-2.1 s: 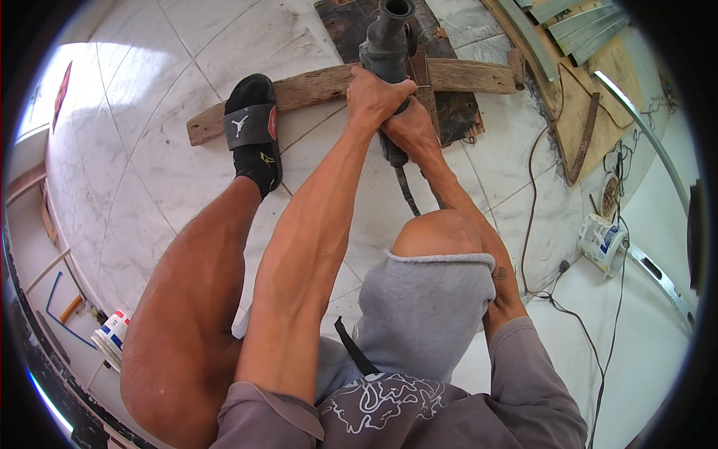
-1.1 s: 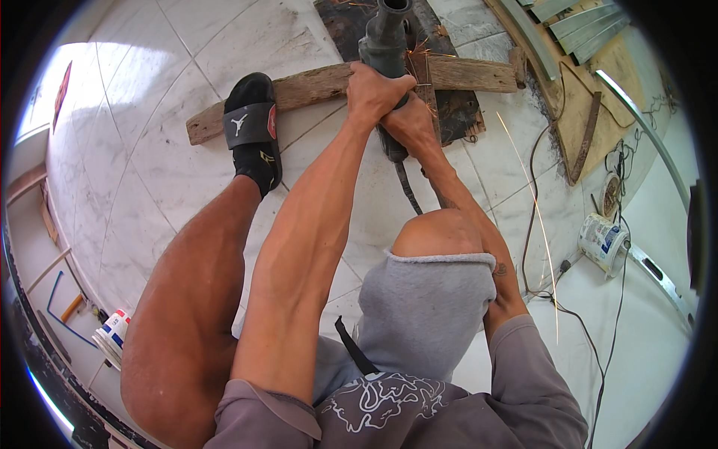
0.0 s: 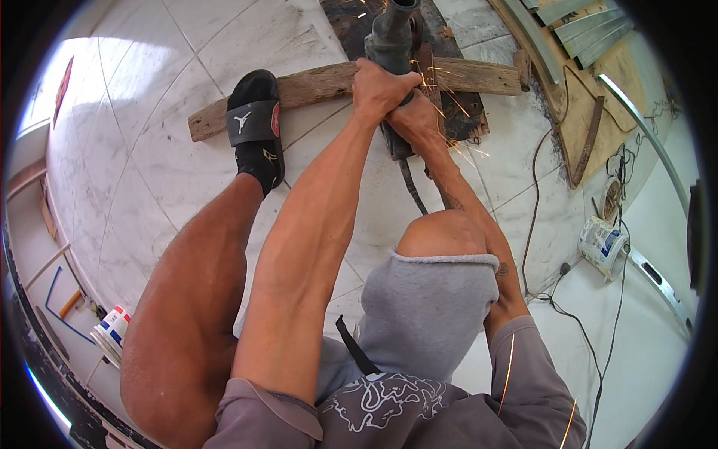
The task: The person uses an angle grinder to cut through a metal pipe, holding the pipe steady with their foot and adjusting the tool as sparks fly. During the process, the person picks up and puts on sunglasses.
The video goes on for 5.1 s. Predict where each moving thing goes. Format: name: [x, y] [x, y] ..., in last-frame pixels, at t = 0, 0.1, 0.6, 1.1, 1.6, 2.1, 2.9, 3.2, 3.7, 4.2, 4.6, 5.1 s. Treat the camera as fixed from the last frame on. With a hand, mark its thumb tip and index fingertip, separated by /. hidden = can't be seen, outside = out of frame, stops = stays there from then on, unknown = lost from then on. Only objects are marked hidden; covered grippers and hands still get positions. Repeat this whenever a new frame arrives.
dark grey angle grinder: [390, 58] [390, 58] [386, 61] [386, 62] [387, 61] [388, 62] [388, 57] [362, 29] [364, 36] [374, 50] [391, 65] [382, 63]
left hand: [412, 75]/[364, 65] [414, 75]/[366, 65] [412, 78]/[365, 68] [411, 77]/[365, 68] [413, 80]/[363, 67] [415, 80]/[364, 68] [413, 73]/[364, 62] [395, 41]/[363, 36] [390, 43]/[369, 37] [403, 62]/[383, 60] [380, 56]/[359, 50] [331, 90]/[336, 50]
right hand: [374, 103]/[388, 96] [378, 100]/[390, 97] [372, 107]/[390, 95] [374, 106]/[390, 98] [374, 106]/[388, 98] [373, 107]/[391, 96] [373, 100]/[392, 89] [366, 81]/[391, 66] [367, 89]/[387, 75] [370, 106]/[394, 91] [381, 108]/[397, 99] [379, 113]/[395, 100]

